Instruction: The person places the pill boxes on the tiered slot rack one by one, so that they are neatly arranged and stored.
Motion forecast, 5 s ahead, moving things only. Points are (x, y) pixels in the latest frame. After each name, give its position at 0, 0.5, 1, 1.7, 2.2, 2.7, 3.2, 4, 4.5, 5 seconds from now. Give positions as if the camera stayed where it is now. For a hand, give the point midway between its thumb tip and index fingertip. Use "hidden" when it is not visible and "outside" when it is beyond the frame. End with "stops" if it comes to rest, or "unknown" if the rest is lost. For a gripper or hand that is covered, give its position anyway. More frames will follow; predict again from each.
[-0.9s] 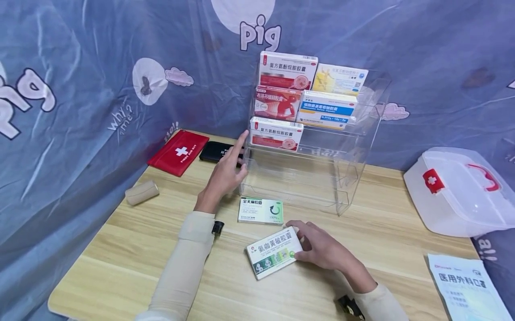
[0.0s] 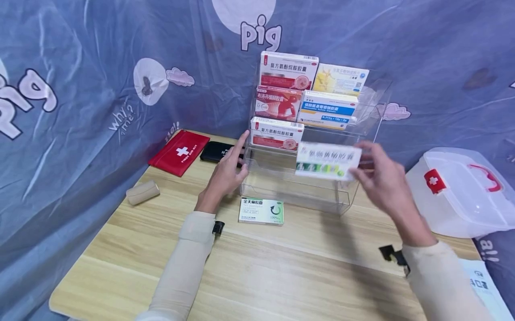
white pill box with green picture strip: (327, 161) (344, 126) (332, 132) (325, 141) stops
white-green pill box with ring logo: (262, 211) (262, 211) (262, 211) (262, 211) (262, 211) (262, 211) (262, 211) (282, 229) (301, 185) (310, 161)
right hand: (360, 159) (382, 118) (367, 125) (362, 136) (357, 142) (307, 198) (289, 218) (303, 229) (327, 186) (338, 161)

